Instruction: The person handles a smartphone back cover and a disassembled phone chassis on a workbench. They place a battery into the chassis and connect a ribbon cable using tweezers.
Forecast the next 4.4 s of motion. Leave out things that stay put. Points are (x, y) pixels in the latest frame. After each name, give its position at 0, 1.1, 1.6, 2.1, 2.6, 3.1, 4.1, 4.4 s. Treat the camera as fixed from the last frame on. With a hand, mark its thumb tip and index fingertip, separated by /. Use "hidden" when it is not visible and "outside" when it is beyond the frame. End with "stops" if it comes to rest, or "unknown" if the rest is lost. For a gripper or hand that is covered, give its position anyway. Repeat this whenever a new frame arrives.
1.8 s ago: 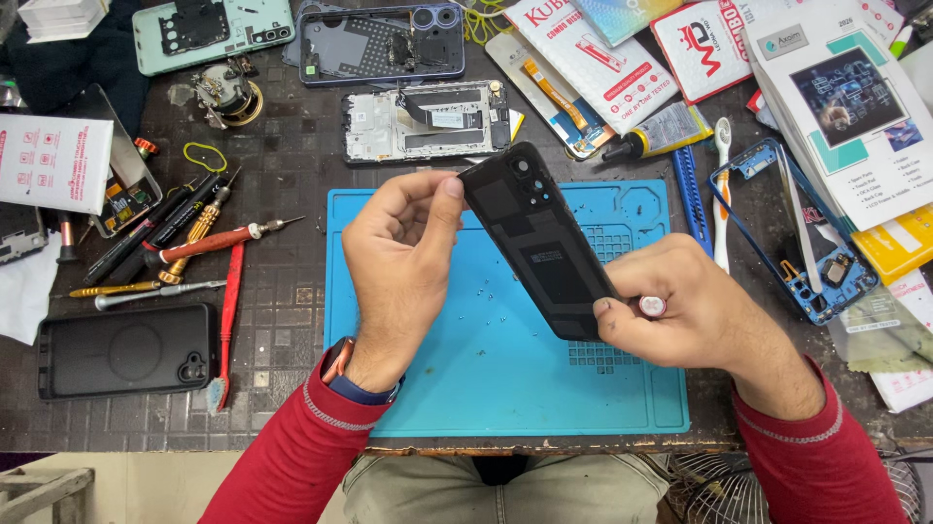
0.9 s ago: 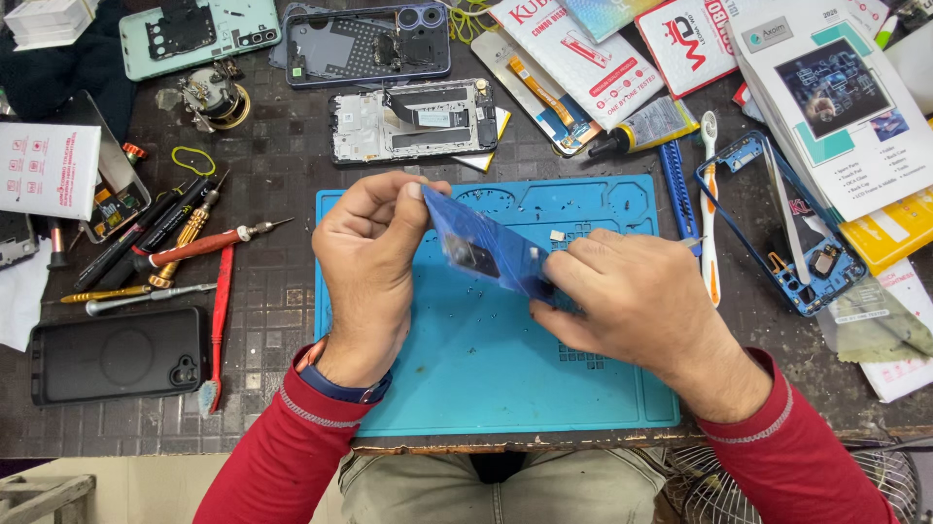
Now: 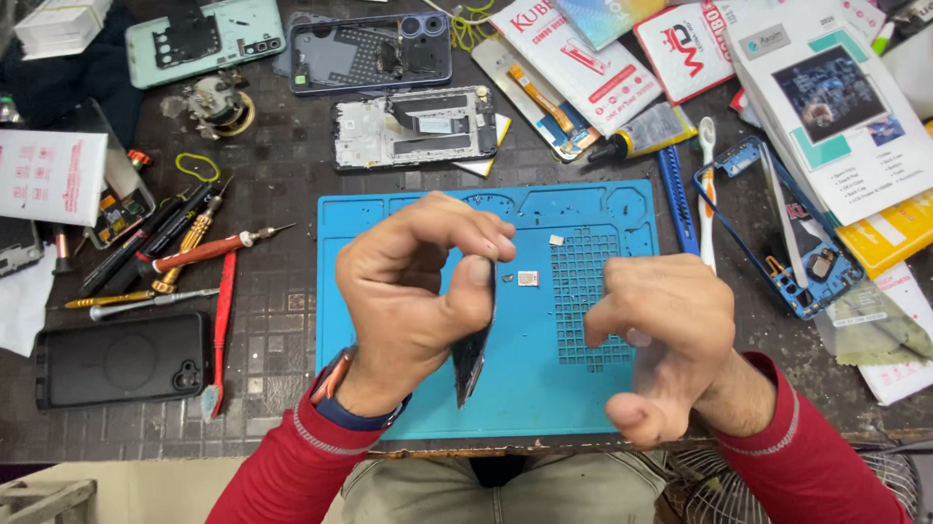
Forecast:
phone back cover, blue outside and black inside: (472, 342) (572, 227) (606, 261) (619, 214) (617, 279) (622, 327) (586, 321) (597, 281)
pink precision screwdriver: (639, 338) (709, 307) (707, 288) (795, 201) (733, 268) (715, 317) (667, 270) (709, 244)
left hand: (490, 257)/(487, 259) (626, 280)/(603, 253) (596, 265)/(578, 253) (469, 232)/(478, 241) (603, 258)/(589, 217) (610, 292)/(604, 275) (594, 255)/(562, 255) (561, 248)/(529, 252)
right hand: (602, 408)/(597, 330) (632, 269)/(655, 259) (637, 246)/(657, 251) (739, 162)/(745, 206) (672, 245)/(683, 264) (634, 294)/(640, 293) (605, 257)/(616, 276) (647, 224)/(657, 250)

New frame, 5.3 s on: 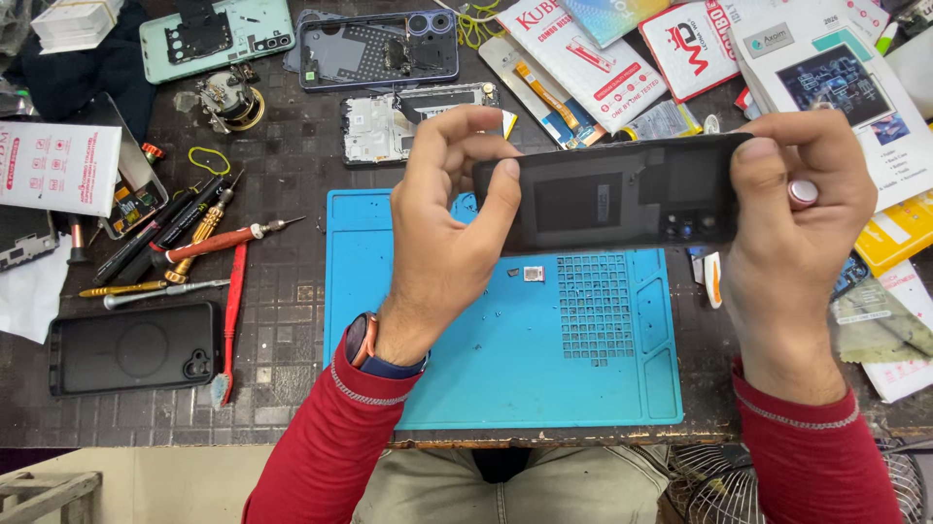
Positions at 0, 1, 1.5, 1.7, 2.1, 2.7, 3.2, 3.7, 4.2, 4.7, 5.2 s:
phone back cover, blue outside and black inside: (609, 194) (418, 123) (294, 232) (279, 266) (273, 272) (271, 302) (270, 286) (268, 275) stops
pink precision screwdriver: (799, 194) (739, 194) (857, 212) (869, 161) (832, 144) (781, 110) (863, 92) outside outside outside outside
left hand: (512, 159)/(492, 116) (292, 84)/(273, 73) (220, 298)/(219, 280) (245, 344)/(228, 330) (261, 361)/(222, 345) (244, 372)/(236, 383) (257, 360)/(244, 363) (260, 368)/(251, 372) (268, 373)/(266, 383) (281, 371)/(276, 382) (282, 371)/(271, 378)
right hand: (751, 140)/(743, 156) (697, 161)/(698, 161) (885, 200)/(869, 197) (897, 182)/(912, 167) (863, 159)/(892, 144) (806, 112)/(864, 115) (890, 87)/(923, 75) outside outside outside (883, 235)/(922, 257)

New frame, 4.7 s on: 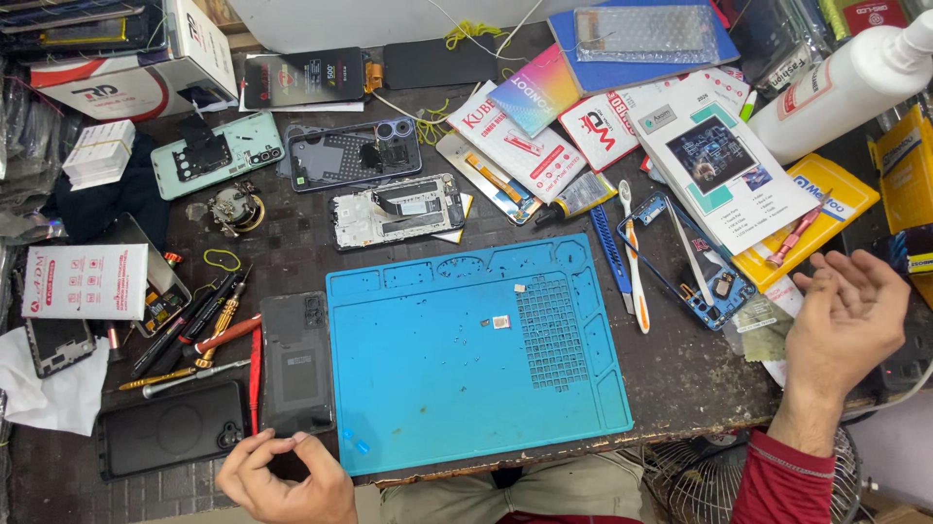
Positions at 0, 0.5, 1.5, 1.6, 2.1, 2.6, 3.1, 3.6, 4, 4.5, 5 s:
pink precision screwdriver: (796, 234) (801, 228) (278, 269) (264, 266) (245, 253) stops
silver phone chassis with ribbon cable: (397, 211) (397, 211) (397, 211) (397, 211) (397, 211) (395, 216) (442, 164) (435, 365) (364, 435) (344, 418) (346, 417)
white and red SIM card: (500, 322) (500, 322) (500, 322) (500, 322) (500, 322) (500, 322) (500, 322) (500, 322) (500, 322) (478, 335) (457, 347)
left hand: (295, 438)/(293, 448) (296, 438)/(288, 446) (290, 439)/(281, 447) (292, 437)/(283, 444) (295, 439)/(285, 445) (297, 442)/(289, 447) (297, 442)/(288, 447) (331, 464)/(281, 466) (311, 422)/(359, 366) (276, 407)/(339, 353) (284, 403)/(345, 354)
right hand: (828, 270)/(850, 254) (767, 258)/(798, 271) (322, 288)/(315, 267) (309, 282)/(302, 266) (381, 242)/(375, 191) (435, 252)/(430, 176) (466, 234)/(506, 153) (440, 442)/(492, 365) (408, 505)/(438, 416) (467, 366)/(488, 304) (462, 410)/(469, 357)

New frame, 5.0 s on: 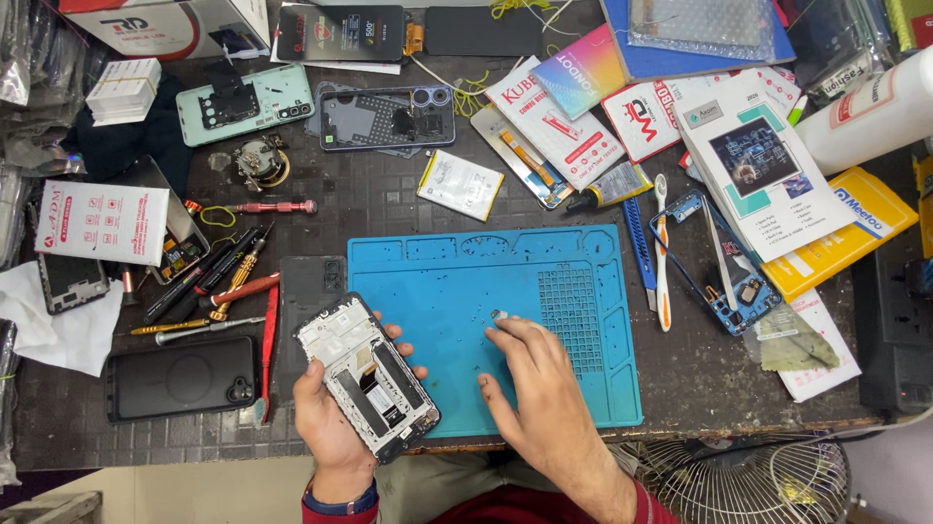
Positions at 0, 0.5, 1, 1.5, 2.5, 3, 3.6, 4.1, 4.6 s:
silver phone chassis with ribbon cable: (367, 377) (352, 382) (316, 395) (299, 407) (299, 406) (302, 404) (305, 402) stops
white and red SIM card: (479, 319) (460, 328) (395, 339) stops
left hand: (309, 359)/(369, 315) (288, 372)/(345, 319) (248, 420)/(294, 341) (229, 449)/(265, 366) (222, 446)/(264, 365) (228, 443)/(268, 364) (228, 436)/(272, 357) (235, 431)/(274, 355) (238, 430)/(276, 355)
right hand: (486, 380)/(497, 329) (430, 381)/(478, 315) (417, 370)/(471, 303) (374, 376)/(390, 303) (349, 356)/(373, 288) (535, 321)/(551, 285) (582, 329)/(589, 308) (568, 328)/(581, 329) (448, 325)/(454, 318)

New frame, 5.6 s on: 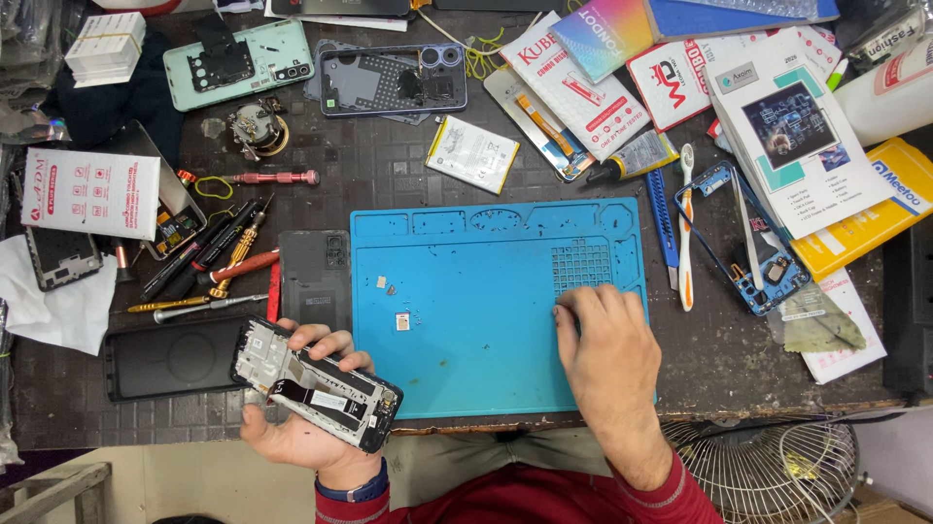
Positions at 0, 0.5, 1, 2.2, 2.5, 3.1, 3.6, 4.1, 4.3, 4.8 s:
silver phone chassis with ribbon cable: (316, 386) (318, 384) (327, 381) (539, 339) (541, 338) (537, 342) (537, 351) (486, 348) (473, 340) (496, 350)
left hand: (245, 413)/(285, 334) (251, 412)/(293, 334) (257, 410)/(296, 332) (498, 348)/(510, 319) (503, 336)/(519, 320) (528, 356)/(524, 315) (531, 355)/(525, 318) (479, 344)/(482, 303) (462, 330)/(464, 295) (493, 334)/(497, 309)
right hand: (559, 314)/(567, 305) (468, 325)/(483, 323) (416, 377)/(422, 312) (616, 354)/(601, 331) (584, 362)/(594, 329) (546, 376)/(577, 368) (536, 381)/(575, 386) (609, 307)/(612, 306) (552, 249)/(559, 246) (507, 284)/(493, 252)

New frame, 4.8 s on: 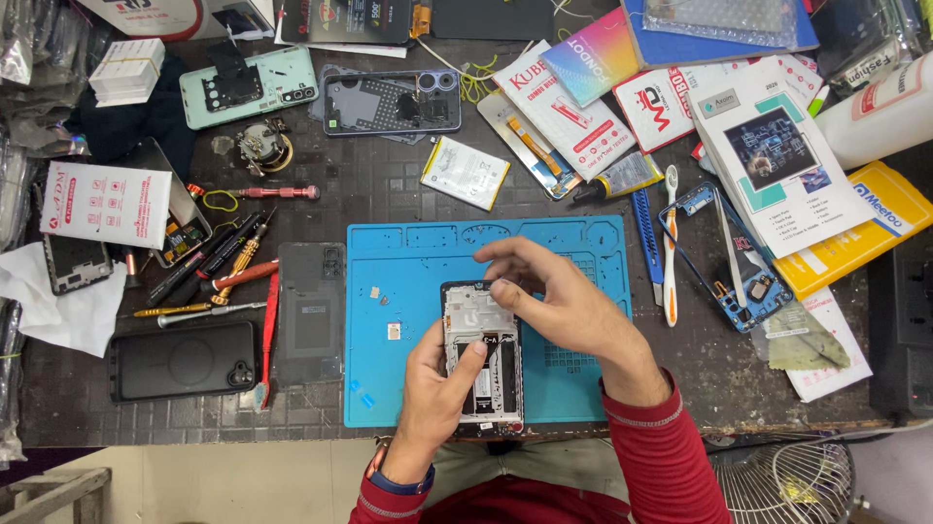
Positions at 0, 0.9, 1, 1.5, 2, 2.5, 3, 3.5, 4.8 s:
silver phone chassis with ribbon cable: (483, 357) (499, 361) (501, 361) (500, 362) (502, 362) (500, 363) (500, 365) (499, 358) (504, 357)
left hand: (481, 342)/(485, 318) (500, 347)/(503, 328) (500, 349)/(501, 327) (500, 349)/(501, 327) (500, 348)/(504, 327) (500, 349)/(501, 331) (499, 349)/(502, 330) (496, 343)/(500, 316) (501, 343)/(503, 318)
right hand: (491, 291)/(480, 261) (501, 345)/(478, 290) (498, 339)/(479, 289) (495, 341)/(476, 294) (497, 338)/(480, 292) (495, 339)/(478, 293) (495, 340)/(480, 293) (555, 310)/(563, 278) (723, 313)/(773, 292)

